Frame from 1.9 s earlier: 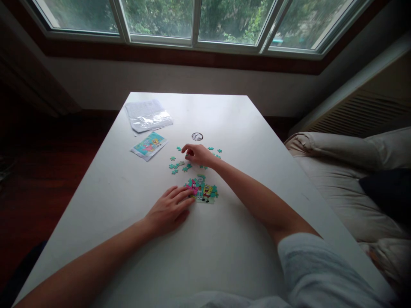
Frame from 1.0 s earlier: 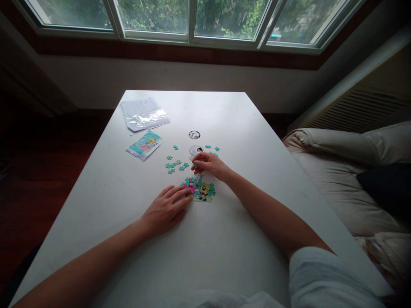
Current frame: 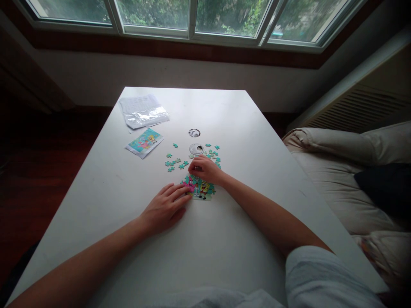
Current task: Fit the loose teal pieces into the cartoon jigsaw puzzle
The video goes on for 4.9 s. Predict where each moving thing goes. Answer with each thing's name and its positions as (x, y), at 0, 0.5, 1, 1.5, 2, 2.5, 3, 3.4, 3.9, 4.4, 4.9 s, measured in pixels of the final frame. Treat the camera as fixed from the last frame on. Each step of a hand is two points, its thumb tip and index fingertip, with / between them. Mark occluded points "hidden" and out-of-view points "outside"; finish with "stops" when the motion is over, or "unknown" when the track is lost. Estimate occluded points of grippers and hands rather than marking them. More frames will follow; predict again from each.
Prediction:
right hand: (190, 171)/(190, 172) (191, 168)/(192, 168) (190, 170)/(195, 168) (207, 150)/(209, 153) (223, 151)/(221, 151) (221, 154)/(216, 154) (210, 156)/(207, 152) (207, 159)/(203, 159) (208, 162)/(205, 161) (206, 160)/(206, 157) (205, 160)/(204, 157)

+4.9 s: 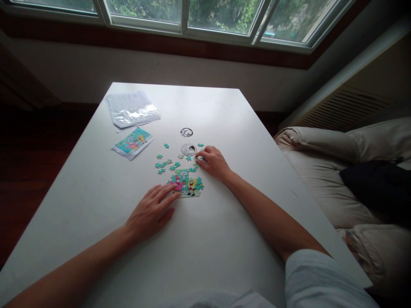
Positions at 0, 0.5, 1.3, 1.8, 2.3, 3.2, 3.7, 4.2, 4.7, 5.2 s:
pale teal and beige puzzle piece: (180, 157) (180, 157) (180, 157) (180, 157) (180, 156) (172, 183) (170, 192) stops
left hand: (171, 207)/(181, 196) (169, 205)/(172, 205) (169, 204)/(174, 201) (171, 208)/(179, 201) (166, 200)/(173, 193) (163, 190)/(164, 184) (166, 195)/(169, 193) (168, 198)/(173, 192) stops
right hand: (197, 161)/(196, 158) (197, 162)/(197, 159) (204, 157)/(201, 153) (202, 157)/(198, 157) (182, 158)/(180, 155) (179, 185)/(173, 183) (182, 182)/(178, 182) (181, 181)/(180, 181) (179, 183)/(178, 183) (178, 183)/(178, 184)

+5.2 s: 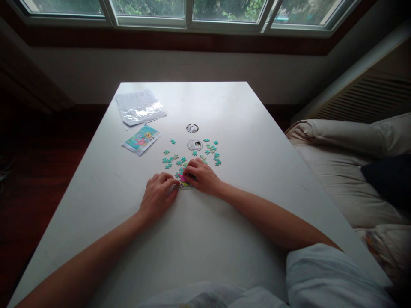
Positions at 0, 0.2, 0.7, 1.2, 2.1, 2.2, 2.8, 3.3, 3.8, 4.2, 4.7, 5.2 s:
left hand: (176, 189)/(180, 184) (177, 189)/(181, 185) (177, 188)/(179, 186) (176, 186)/(177, 180) (173, 190)/(178, 185) (174, 191)/(179, 186) (175, 191)/(179, 186) (177, 189)/(180, 184) (176, 190)/(180, 189) (177, 197)/(183, 193) stops
right hand: (184, 177)/(185, 178) (184, 177)/(185, 177) (184, 177)/(185, 177) (184, 177)/(185, 177) (185, 177)/(185, 177) (184, 177)/(185, 177) (184, 177)/(184, 177) (184, 177)/(184, 178) (185, 177)/(184, 177) (199, 157)/(197, 159) (220, 148)/(220, 150) (220, 164)/(224, 163)

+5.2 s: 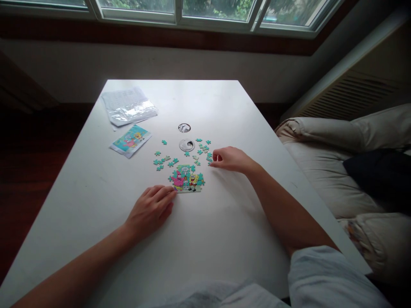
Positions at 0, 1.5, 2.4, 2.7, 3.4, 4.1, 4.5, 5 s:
teal puzzle piece: (211, 164) (210, 158) (210, 157) (208, 157) (206, 158) (184, 166) (169, 177) (170, 180)
right hand: (213, 165)/(217, 163) (214, 159)/(210, 157) (213, 159)/(210, 157) (211, 159)/(207, 158) (206, 156)/(208, 156) (187, 169)/(184, 167) (175, 179)/(168, 178) (174, 182)/(168, 182)

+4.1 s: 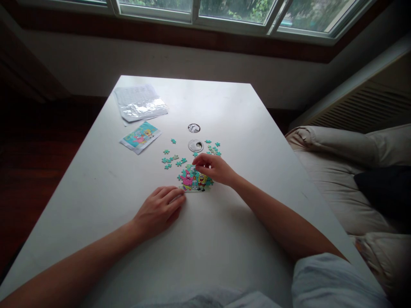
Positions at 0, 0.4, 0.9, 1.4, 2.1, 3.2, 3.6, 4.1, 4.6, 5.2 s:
teal puzzle piece: (194, 166) (178, 176) (178, 179) (180, 181) stops
left hand: (179, 206)/(187, 200) (179, 206)/(187, 199) (179, 207)/(187, 199) (179, 207)/(187, 200) (177, 202)/(184, 196) (178, 203)/(185, 192) (177, 203)/(186, 191) (179, 203)/(187, 192) (181, 216)/(190, 213) (181, 216)/(189, 213)
right hand: (197, 169)/(193, 167) (184, 179)/(177, 177) (182, 181)/(176, 181) (184, 177)/(179, 180) (188, 174)/(183, 181) (185, 179)/(183, 184) (185, 179)/(183, 184) (185, 158)/(180, 158) (178, 158)/(174, 157) (179, 156)/(178, 155)

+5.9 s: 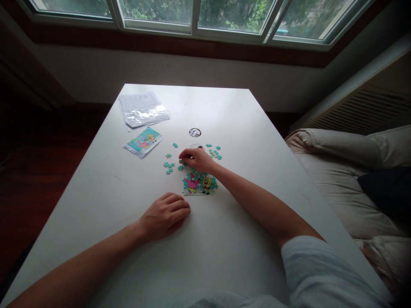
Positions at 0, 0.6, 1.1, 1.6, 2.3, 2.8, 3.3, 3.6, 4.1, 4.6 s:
pale green puzzle piece: (181, 161) (179, 160) (179, 178) (179, 187) (182, 193) stops
left hand: (184, 217)/(192, 215) (185, 217)/(192, 215) (171, 187)/(173, 188) (174, 190)/(176, 188) (179, 192)/(180, 193) stops
right hand: (185, 160)/(180, 159) (183, 160)/(179, 159) (181, 177)/(181, 171) (182, 186)/(183, 184) (201, 184)/(200, 184) stops

